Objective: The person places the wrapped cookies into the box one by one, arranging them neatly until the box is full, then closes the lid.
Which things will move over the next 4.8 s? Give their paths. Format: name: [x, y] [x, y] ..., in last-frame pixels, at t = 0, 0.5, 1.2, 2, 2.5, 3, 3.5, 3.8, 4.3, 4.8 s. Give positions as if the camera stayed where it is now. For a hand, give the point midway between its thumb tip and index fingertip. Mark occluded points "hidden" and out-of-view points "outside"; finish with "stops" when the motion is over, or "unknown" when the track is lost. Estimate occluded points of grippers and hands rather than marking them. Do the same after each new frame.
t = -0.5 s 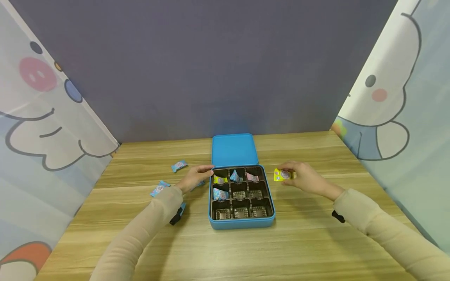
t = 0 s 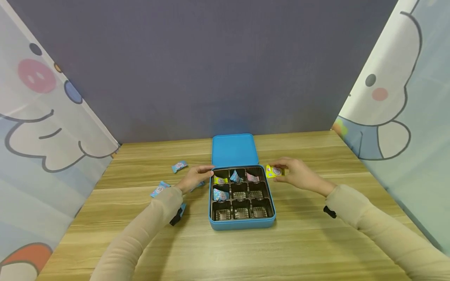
yellow wrapped cookie: [274, 171] [264, 172] [253, 174] [243, 179] [239, 184] [238, 187] [238, 189] [238, 189] [238, 195] [238, 195]
right hand: [273, 174] [262, 175] [250, 177] [239, 183] [235, 187] [234, 191] [235, 193] [235, 194] [235, 192] [242, 186]

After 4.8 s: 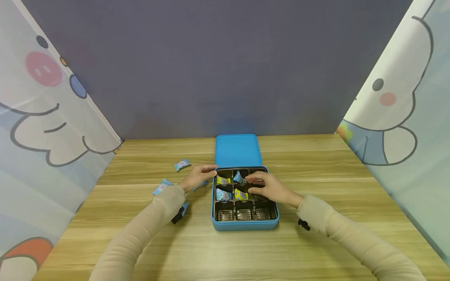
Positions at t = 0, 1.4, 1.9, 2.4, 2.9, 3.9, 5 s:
left hand: [216, 171] [193, 186] [195, 190] [197, 185] [185, 164] [179, 163] [180, 165]
right hand: [246, 187] [256, 165] [253, 168] stops

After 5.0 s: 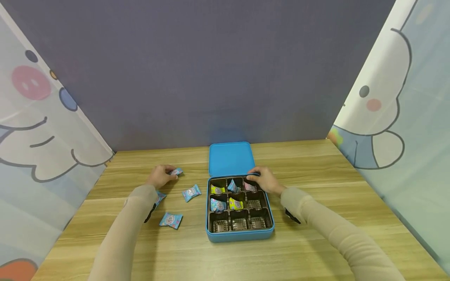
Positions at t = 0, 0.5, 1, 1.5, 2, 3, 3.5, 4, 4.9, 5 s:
light blue wrapped cookie: [176, 173] [178, 168] [189, 163] [199, 168] [210, 180] [227, 190] [235, 193] [240, 197] [248, 199] [248, 199]
left hand: [173, 175] [175, 169] [187, 165] [197, 170] [209, 182] [227, 192] [236, 196] [243, 201] [252, 202] [252, 202]

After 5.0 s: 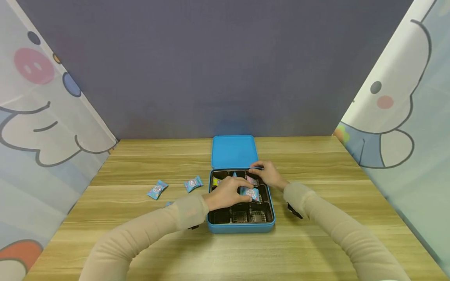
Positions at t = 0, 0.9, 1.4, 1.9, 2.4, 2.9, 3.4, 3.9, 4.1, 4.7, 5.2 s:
left hand: [254, 196] [260, 195] [263, 196] [262, 196] [260, 196] [251, 191] [227, 185] [207, 181] [196, 178] [168, 173] [156, 180]

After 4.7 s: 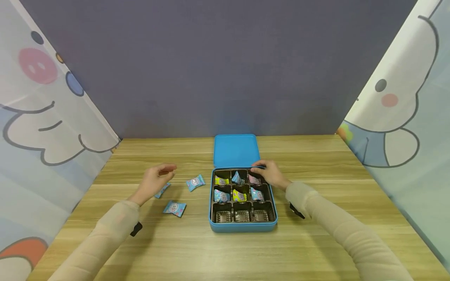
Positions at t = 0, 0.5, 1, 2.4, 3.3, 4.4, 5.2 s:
light blue wrapped cookie: [162, 190] [162, 190] [162, 190] [161, 188] [161, 187] [166, 182] [174, 180]
left hand: [171, 172] [159, 179] [153, 188] [156, 191] [157, 190] [162, 185] [171, 183]

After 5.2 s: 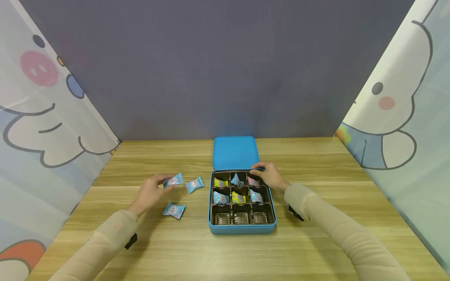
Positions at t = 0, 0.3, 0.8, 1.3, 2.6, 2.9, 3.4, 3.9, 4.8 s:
light blue wrapped cookie: [174, 181] [177, 183] [184, 184] [194, 187] [208, 195] [210, 196] [212, 199] [210, 203] [216, 210]
left hand: [170, 184] [174, 186] [181, 187] [192, 192] [208, 199] [210, 201] [211, 204] [211, 208] [218, 214]

